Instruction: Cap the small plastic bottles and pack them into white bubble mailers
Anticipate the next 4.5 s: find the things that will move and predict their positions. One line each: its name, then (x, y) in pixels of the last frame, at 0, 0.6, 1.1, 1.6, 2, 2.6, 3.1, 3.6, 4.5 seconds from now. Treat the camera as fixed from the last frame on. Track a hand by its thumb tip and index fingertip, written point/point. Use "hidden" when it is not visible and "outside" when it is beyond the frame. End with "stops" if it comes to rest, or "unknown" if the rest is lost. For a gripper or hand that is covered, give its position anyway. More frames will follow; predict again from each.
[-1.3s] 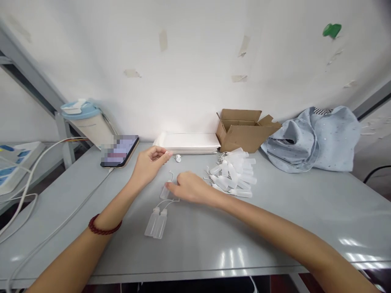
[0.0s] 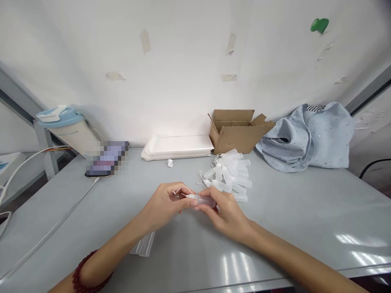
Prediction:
small translucent plastic bottle: (206, 201) (207, 202) (208, 201) (209, 197) (206, 201) (207, 201) (206, 211) (208, 205) (216, 182)
small white needle cap: (191, 197) (193, 199) (195, 199) (197, 195) (197, 200) (198, 200) (198, 211) (198, 207) hidden
left hand: (198, 200)/(196, 203) (195, 197)/(196, 204) (194, 193)/(194, 210) (196, 196)/(199, 202) (198, 203)/(195, 212) (199, 203)/(188, 220) (200, 214)/(189, 226) (200, 212)/(191, 222) (171, 169)/(175, 166)
right hand: (198, 204)/(200, 202) (199, 206)/(201, 204) (199, 201)/(201, 201) (199, 199)/(201, 197) (204, 190)/(211, 205) (204, 197)/(205, 205) (202, 203)/(208, 211) (201, 204)/(205, 211) (216, 183)/(214, 182)

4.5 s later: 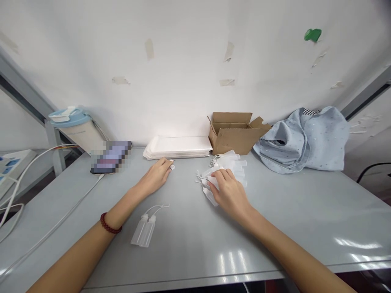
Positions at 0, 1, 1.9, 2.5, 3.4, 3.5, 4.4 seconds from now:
small translucent plastic bottle: (147, 232) (137, 233) (175, 211) (186, 186) (184, 192) (185, 192) (187, 197)
small white needle cap: (172, 167) (170, 175) (173, 175) (177, 185) (180, 190) stops
left hand: (171, 168)/(175, 166) (176, 176)/(174, 176) (179, 174)/(178, 177) (184, 186)/(183, 190) (186, 194)/(183, 196) stops
right hand: (212, 182)/(210, 181) (144, 230)/(157, 240) (182, 213)/(191, 221) (192, 191)/(198, 190) (196, 191)/(192, 194) (192, 193)/(192, 193) (186, 200)/(194, 198)

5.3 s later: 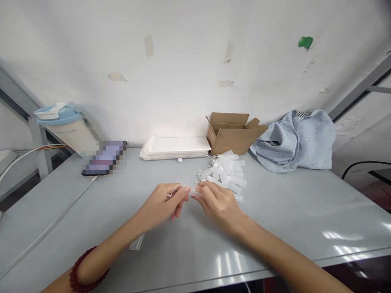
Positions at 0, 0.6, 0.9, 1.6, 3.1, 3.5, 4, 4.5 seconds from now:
small translucent plastic bottle: (196, 192) (196, 194) (197, 195) (200, 191) (211, 168) (196, 170) stops
small translucent plastic bottle: (137, 243) (137, 243) (137, 243) (137, 243) (137, 243) (137, 243) (132, 243) (187, 203)
small white needle cap: (180, 160) (180, 160) (180, 160) (180, 160) (180, 162) (179, 165) (176, 169) (173, 174)
left hand: (190, 187)/(184, 205) (191, 196)/(190, 204) (191, 192)/(183, 212) (190, 191)/(187, 208) (181, 164)/(183, 163) (182, 173)/(175, 177) (171, 170)/(165, 177) (178, 175)/(172, 182)
right hand: (196, 193)/(199, 199) (194, 198)/(199, 197) (196, 198)/(196, 193) (195, 189)/(196, 198) (214, 173)/(209, 173) (200, 189)/(196, 193) (106, 268)/(138, 227) (182, 217)/(179, 195)

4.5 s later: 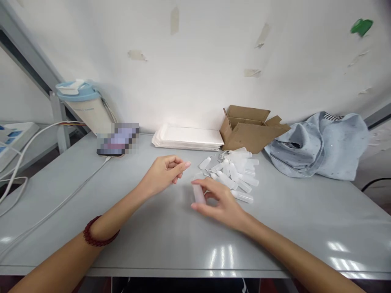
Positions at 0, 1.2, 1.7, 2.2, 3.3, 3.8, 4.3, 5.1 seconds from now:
small translucent plastic bottle: (199, 195) (214, 187) (213, 185) (213, 184) (220, 185) (218, 194) (213, 189) (212, 189)
small white needle cap: (186, 164) (203, 188) (204, 185) (204, 183) (207, 183) (209, 191) (205, 186) (206, 188)
left hand: (191, 165)/(184, 172) (207, 189)/(198, 189) (206, 181)/(202, 189) (204, 187)/(203, 193) (208, 185)/(199, 200) (206, 196)/(206, 204) (204, 187)/(203, 200) (206, 182)/(195, 201)
right hand: (192, 207)/(191, 185) (207, 189)/(204, 186) (210, 177)/(211, 190) (210, 178)/(211, 194) (210, 181)/(214, 194) (213, 184)/(214, 206) (210, 182)/(210, 201) (208, 190)/(203, 194)

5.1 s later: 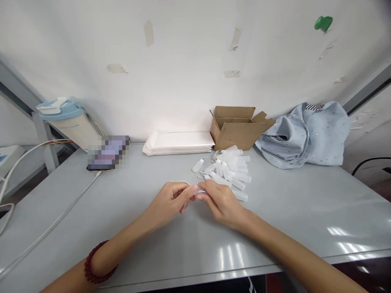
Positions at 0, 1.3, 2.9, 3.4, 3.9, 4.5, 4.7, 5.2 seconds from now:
small translucent plastic bottle: (201, 191) (208, 191) (220, 198) (223, 197) (226, 186) (215, 190) (216, 189) (214, 194)
small white needle cap: (194, 192) (201, 192) (214, 201) (216, 199) (218, 188) (208, 192) stops
right hand: (199, 193)/(196, 197) (203, 192)/(204, 203) (212, 184)/(223, 201) (216, 182)/(225, 200) (223, 173)/(227, 191) (214, 182)/(216, 194) (215, 181)/(218, 193) (213, 185)/(216, 196)

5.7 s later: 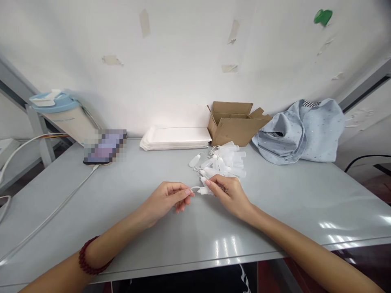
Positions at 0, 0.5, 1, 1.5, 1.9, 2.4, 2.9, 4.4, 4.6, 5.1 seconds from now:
small translucent plastic bottle: (208, 190) (209, 191) (209, 192) (210, 195) (204, 197) (208, 188) (205, 198) (177, 158) stops
small white needle cap: (202, 190) (202, 191) (203, 191) (203, 195) (200, 198) (203, 188) (200, 199) (170, 158) stops
left hand: (194, 190)/(192, 201) (194, 190)/(193, 201) (194, 192)/(193, 203) (196, 193)/(194, 206) (196, 195)/(196, 207) (191, 190)/(194, 194) (193, 201)/(193, 214) (185, 189)/(191, 187) (185, 190)/(188, 190) (187, 184)/(190, 194)
right hand: (206, 181)/(211, 194) (207, 181)/(212, 195) (207, 182)/(214, 196) (210, 187)/(211, 197) (206, 192)/(209, 203) (208, 177)/(217, 193) (203, 185)/(217, 198) (207, 179)/(204, 178) (207, 179)/(204, 176) (204, 182)/(200, 183)

